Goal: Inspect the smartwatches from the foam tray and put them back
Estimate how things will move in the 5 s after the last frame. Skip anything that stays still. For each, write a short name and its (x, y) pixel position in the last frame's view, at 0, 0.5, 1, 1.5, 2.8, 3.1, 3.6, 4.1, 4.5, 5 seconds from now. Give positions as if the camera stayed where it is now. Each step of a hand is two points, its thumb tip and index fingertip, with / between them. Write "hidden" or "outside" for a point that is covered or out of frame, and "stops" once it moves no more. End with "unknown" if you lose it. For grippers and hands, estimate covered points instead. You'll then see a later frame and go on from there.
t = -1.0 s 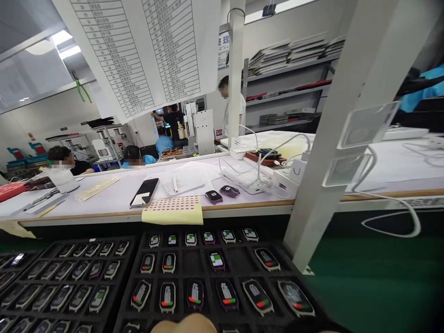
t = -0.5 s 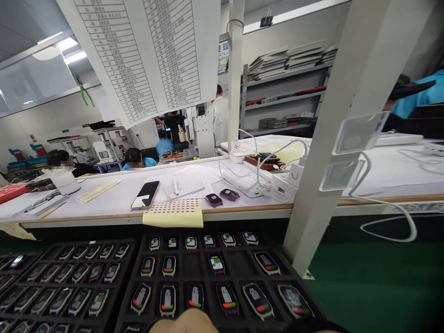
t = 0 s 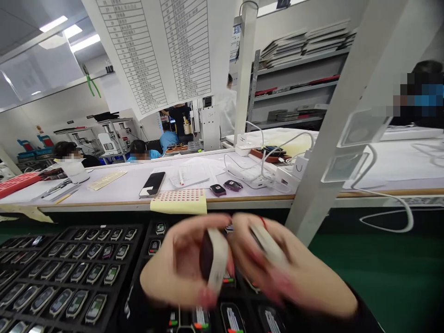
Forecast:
silver smartwatch: (214, 259) (194, 199) (194, 201) (188, 197) (190, 197) (191, 198) (191, 198) (193, 198) (193, 197) (195, 201)
silver smartwatch: (267, 245) (216, 197) (219, 198) (216, 198) (212, 198) (213, 199) (212, 199) (214, 199) (214, 198) (225, 230)
left hand: (231, 282)/(223, 214) (200, 206)/(195, 183) (197, 202)/(196, 184) (197, 206)/(189, 182) (197, 204)/(192, 183) (198, 205)/(193, 183) (192, 199)/(192, 183) (194, 202)/(194, 183) (197, 206)/(195, 184) (205, 213)/(199, 184)
right hand: (239, 242)/(233, 237) (213, 203)/(208, 196) (214, 191)/(212, 196) (219, 189)/(214, 196) (211, 206)/(203, 196) (211, 202)/(204, 196) (213, 208)/(205, 197) (213, 201)/(207, 197) (213, 205)/(207, 193) (217, 213)/(217, 222)

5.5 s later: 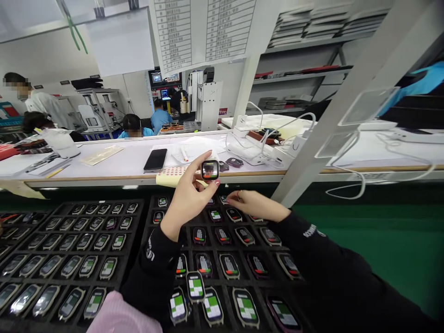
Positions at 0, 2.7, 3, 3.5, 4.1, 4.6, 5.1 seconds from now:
silver smartwatch: (210, 169) (168, 157) (178, 159) (222, 172) (226, 175) stops
left hand: (220, 181)/(213, 152) (183, 163)/(166, 140) (192, 165)/(177, 142) (227, 185)/(222, 155) (230, 186)/(230, 157) stops

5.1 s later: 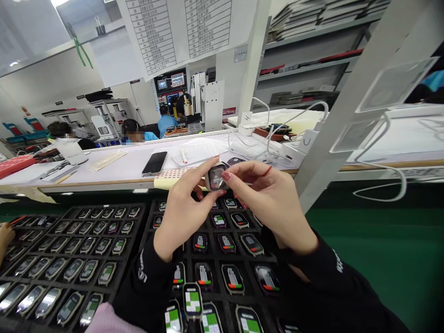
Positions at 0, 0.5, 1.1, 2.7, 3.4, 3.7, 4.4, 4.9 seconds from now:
silver smartwatch: (217, 178) (218, 177) (218, 178) (232, 172) (222, 178) (205, 171) (184, 159) (206, 162)
left hand: (222, 191)/(220, 157) (222, 192)/(220, 158) (221, 192)/(221, 159) (238, 192)/(214, 151) (230, 194)/(218, 158) (210, 182)/(198, 157) (189, 163)/(179, 150) (205, 155)/(197, 139)
right hand: (220, 173)/(225, 177) (221, 174)/(226, 177) (222, 176)/(224, 178) (222, 168)/(220, 172) (227, 170)/(209, 176) (223, 168)/(212, 171) (284, 147)/(273, 138) (286, 147)/(277, 144)

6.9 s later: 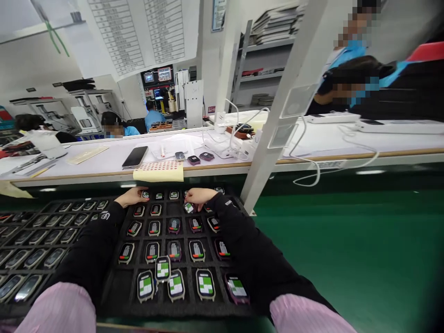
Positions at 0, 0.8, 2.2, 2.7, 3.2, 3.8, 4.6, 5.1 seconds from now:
silver smartwatch: (144, 195) (158, 157) (177, 164) (178, 165) (177, 164) (174, 162) stops
purple smartwatch: (189, 207) (177, 184) (192, 162) (193, 162) (190, 162) (190, 162) (187, 166) (188, 166)
left hand: (152, 199)/(149, 190) (163, 166)/(164, 148) (179, 166)/(180, 155) (178, 168)/(181, 154) (178, 170)/(179, 154) (175, 168)/(176, 152) (172, 167)/(173, 150) (175, 165)/(176, 152)
right hand: (182, 205)/(185, 206) (175, 177)/(170, 183) (190, 164)/(185, 156) (190, 160)/(187, 155) (186, 169)/(183, 155) (191, 158)/(184, 157) (185, 171)/(181, 158) (188, 160)/(182, 159)

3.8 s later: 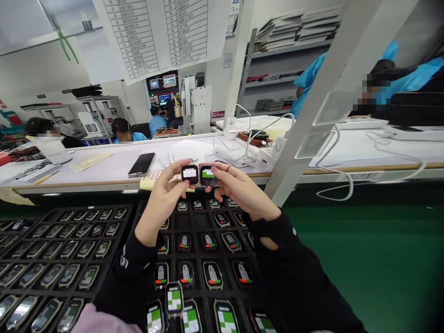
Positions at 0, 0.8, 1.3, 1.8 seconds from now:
right hand: (208, 169)/(198, 167) (202, 183)/(196, 167) (206, 171)/(197, 169) (205, 174)/(200, 168)

